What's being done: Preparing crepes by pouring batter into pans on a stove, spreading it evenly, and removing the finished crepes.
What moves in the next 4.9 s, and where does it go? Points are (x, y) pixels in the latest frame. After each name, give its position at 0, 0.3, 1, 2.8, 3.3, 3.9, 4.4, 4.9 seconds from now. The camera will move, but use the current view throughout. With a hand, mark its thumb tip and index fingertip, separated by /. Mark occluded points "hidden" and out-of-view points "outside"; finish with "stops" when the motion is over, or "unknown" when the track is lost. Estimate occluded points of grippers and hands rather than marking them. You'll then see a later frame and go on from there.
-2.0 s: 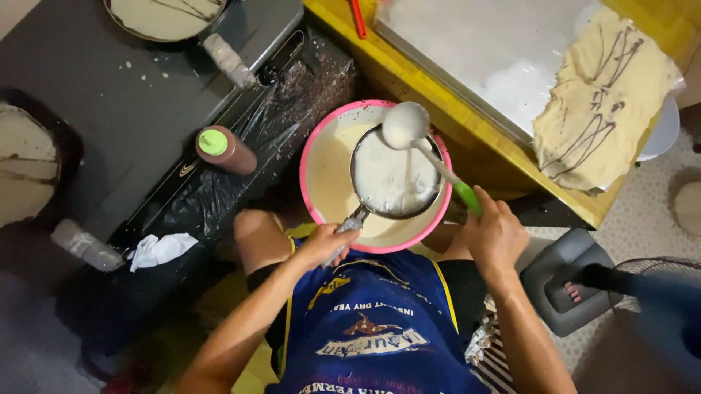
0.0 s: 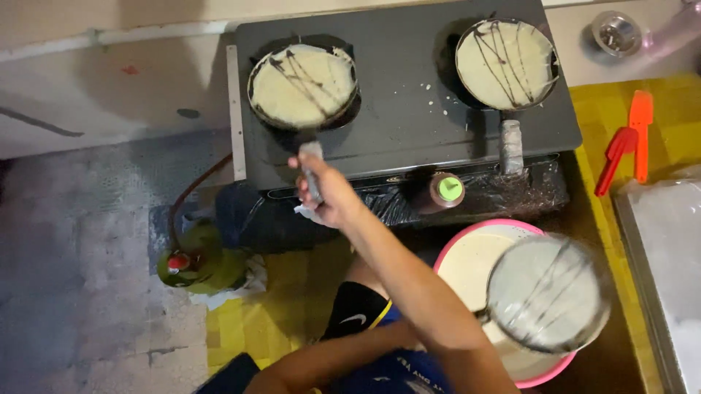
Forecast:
small black frying pan with wrapped handle: (548, 293) (505, 127) (134, 110) (305, 81) hidden hidden (314, 89) (314, 89)
small black frying pan with wrapped handle: (302, 88) (429, 46) (332, 108) (650, 341) outside outside outside (376, 171)
left hand: (391, 269)/(387, 253) (417, 223)/(413, 223) (186, 232)/(209, 241) (284, 158)/(308, 156) unknown
right hand: (308, 155)/(294, 162) (471, 174)/(454, 192) (350, 187)/(347, 196) outside outside outside outside (446, 259)/(439, 260)

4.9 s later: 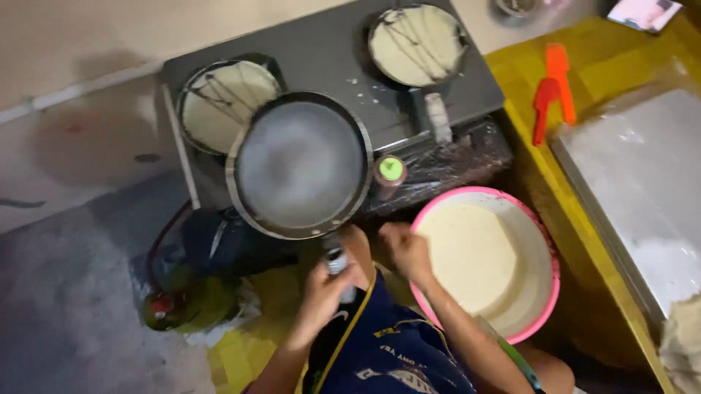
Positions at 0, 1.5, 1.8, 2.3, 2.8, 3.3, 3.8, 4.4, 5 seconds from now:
small black frying pan with wrapped handle: (299, 165) (476, 246) (281, 159) (437, 216) (478, 238) (474, 238) (467, 209) (503, 223) (505, 259)
metal ladle with green handle: (507, 349) (507, 349) (510, 346) (513, 340) (539, 302) (530, 293) (549, 252) (537, 274) (537, 265)
chocolate squeeze bottle with green cap: (388, 176) (551, 280) (407, 185) (382, 172) stops
left hand: (358, 266)/(355, 267) (428, 311)/(420, 319) (313, 261)/(293, 265) (392, 295)/(373, 291) (422, 271)/(400, 266) (426, 263)/(410, 267) (428, 243)/(415, 257) (461, 289)/(452, 298) (454, 290)/(437, 290)
right hand: (389, 230)/(385, 234) (533, 289)/(572, 276) (386, 202)/(414, 170) (479, 308)/(481, 309) (572, 337)/(566, 339) (573, 360)/(578, 338) (579, 314)/(583, 292) (590, 360)/(583, 328) (554, 330)/(567, 312)

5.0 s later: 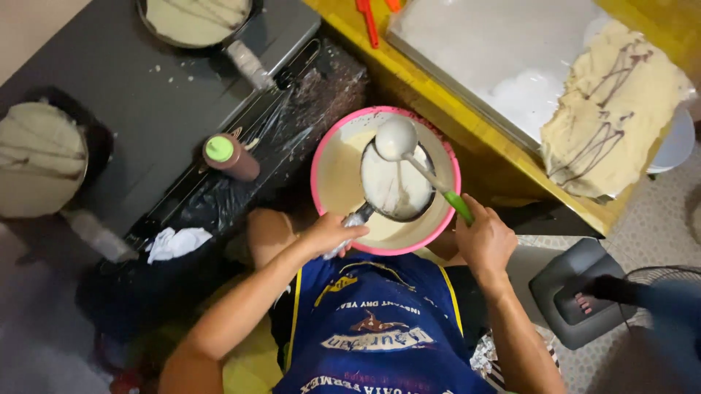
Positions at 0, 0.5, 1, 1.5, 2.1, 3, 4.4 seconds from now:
small black frying pan with wrapped handle: (398, 178) (417, 172) (378, 165) (383, 182) (359, 187) outside (196, 2)
small black frying pan with wrapped handle: (197, 13) (197, 13) (197, 13) (197, 13) (197, 13) (475, 123) (577, 8)
metal ladle with green handle: (423, 171) (426, 171) (435, 221) (424, 235) (438, 244) stops
left hand: (366, 230)/(354, 237) (380, 242)/(370, 252) (327, 226)/(312, 230) (330, 235)/(322, 240) (342, 255)/(338, 266) (220, 48)/(238, 55) (415, 252)/(406, 236)
right hand: (462, 219)/(466, 198) (469, 222)/(477, 200) (466, 246)/(470, 246) (439, 246)/(440, 242) (284, 57)/(278, 73) (505, 224)/(481, 207) (598, 120)/(607, 112)

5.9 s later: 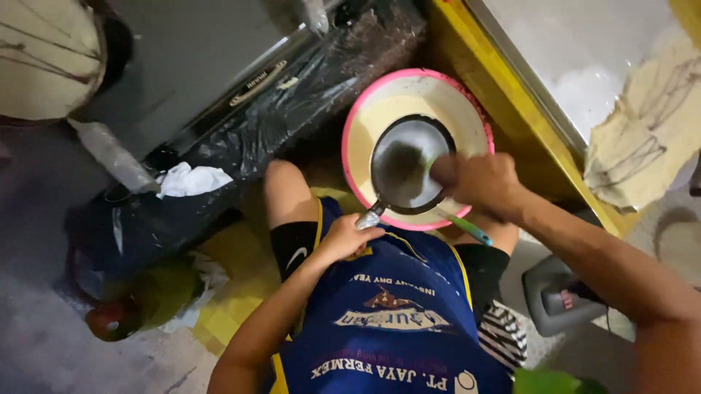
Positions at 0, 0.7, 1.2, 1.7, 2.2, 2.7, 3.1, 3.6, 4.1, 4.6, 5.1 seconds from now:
small black frying pan with wrapped handle: (413, 163) (402, 136) (68, 127) (395, 130) (400, 129) (400, 110) (401, 117) (436, 135) (443, 147) (469, 146) (401, 128)
metal ladle with green handle: (458, 222) (458, 222) (458, 222) (448, 208) (479, 184) (467, 138) (474, 120) (462, 145) (496, 148) (475, 150) (478, 172)
chocolate squeeze bottle with green cap: (460, 173) (484, 162) (271, 77) (277, 79) stops
left hand: (384, 235)/(369, 236) (369, 218)/(364, 219) (230, 235)/(214, 234) (367, 204)/(343, 215) (355, 175)/(334, 174) (369, 155)/(356, 168) (370, 182)/(369, 199) (403, 174)/(393, 193) (396, 199)/(381, 203) (423, 217)/(412, 222) (363, 185)/(343, 179)
right hand: (446, 197)/(464, 167) (467, 164)/(500, 162) (259, 108)/(280, 53) (469, 224)/(469, 226) (524, 218)/(528, 210) (518, 196)/(518, 170) (529, 181)/(527, 151) (507, 209)/(509, 177) (516, 213)/(530, 190) (525, 219)/(522, 189) (495, 218)/(506, 205)

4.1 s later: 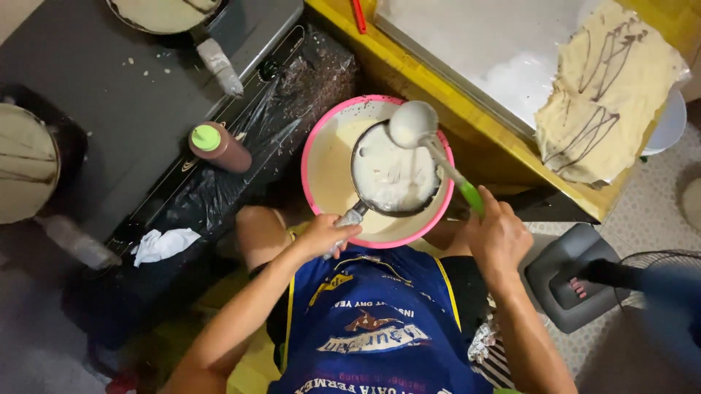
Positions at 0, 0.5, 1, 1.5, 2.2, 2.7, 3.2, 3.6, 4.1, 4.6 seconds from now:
small black frying pan with wrapped handle: (24, 163) (24, 163) (24, 163) (24, 163) (24, 163) outside (328, 104) (566, 135) (627, 95) (613, 38)
small black frying pan with wrapped handle: (396, 167) (417, 162) (353, 160) (369, 161) (403, 179) (150, 66) outside (9, 178) stops
metal ladle with green handle: (439, 158) (411, 168) (439, 181) (409, 222) hidden hidden (429, 246) stops
left hand: (359, 229)/(348, 237) (389, 241)/(381, 248) (324, 224)/(306, 223) (318, 218)/(307, 212) (370, 255)/(374, 261) (200, 206)/(204, 213) (33, 227)/(70, 218) (184, 274)/(217, 290) (272, 258)/(288, 282) (339, 289)/(320, 300)
right hand: (475, 214)/(482, 189) (475, 220)/(462, 194) (466, 221)/(474, 206) (417, 244)/(427, 231) (158, 235)/(165, 247) outside/(17, 176) (396, 202)/(371, 190) (533, 234)/(530, 222) (618, 176)/(646, 157) (689, 94)/(700, 75)

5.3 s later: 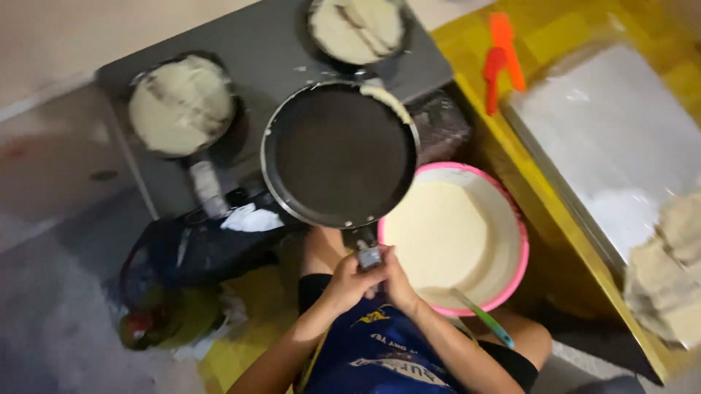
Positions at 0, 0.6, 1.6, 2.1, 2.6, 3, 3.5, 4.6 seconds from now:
small black frying pan with wrapped handle: (340, 154) (297, 193) (433, 222) (153, 163) (310, 134) (439, 178) outside (378, 217)
chocolate squeeze bottle with green cap: (362, 169) (389, 182) (510, 264) (341, 163) (332, 163) (324, 163) stops
red silicone spatula: (492, 79) (492, 79) (492, 79) (492, 79) (485, 67) (573, 201) outside (471, 106)
left hand: (391, 267)/(385, 259) (311, 289)/(303, 307) (385, 294)/(381, 300) (241, 279)/(247, 291) (320, 252)/(323, 250) (407, 258)/(401, 263) outside (343, 301)/(339, 293)
right hand: (395, 242)/(369, 257) (370, 186)/(402, 162) (487, 275)/(513, 252) (336, 185)/(354, 144) (479, 92)/(484, 87) (548, 234)/(555, 226) outside (470, 137)/(479, 118)

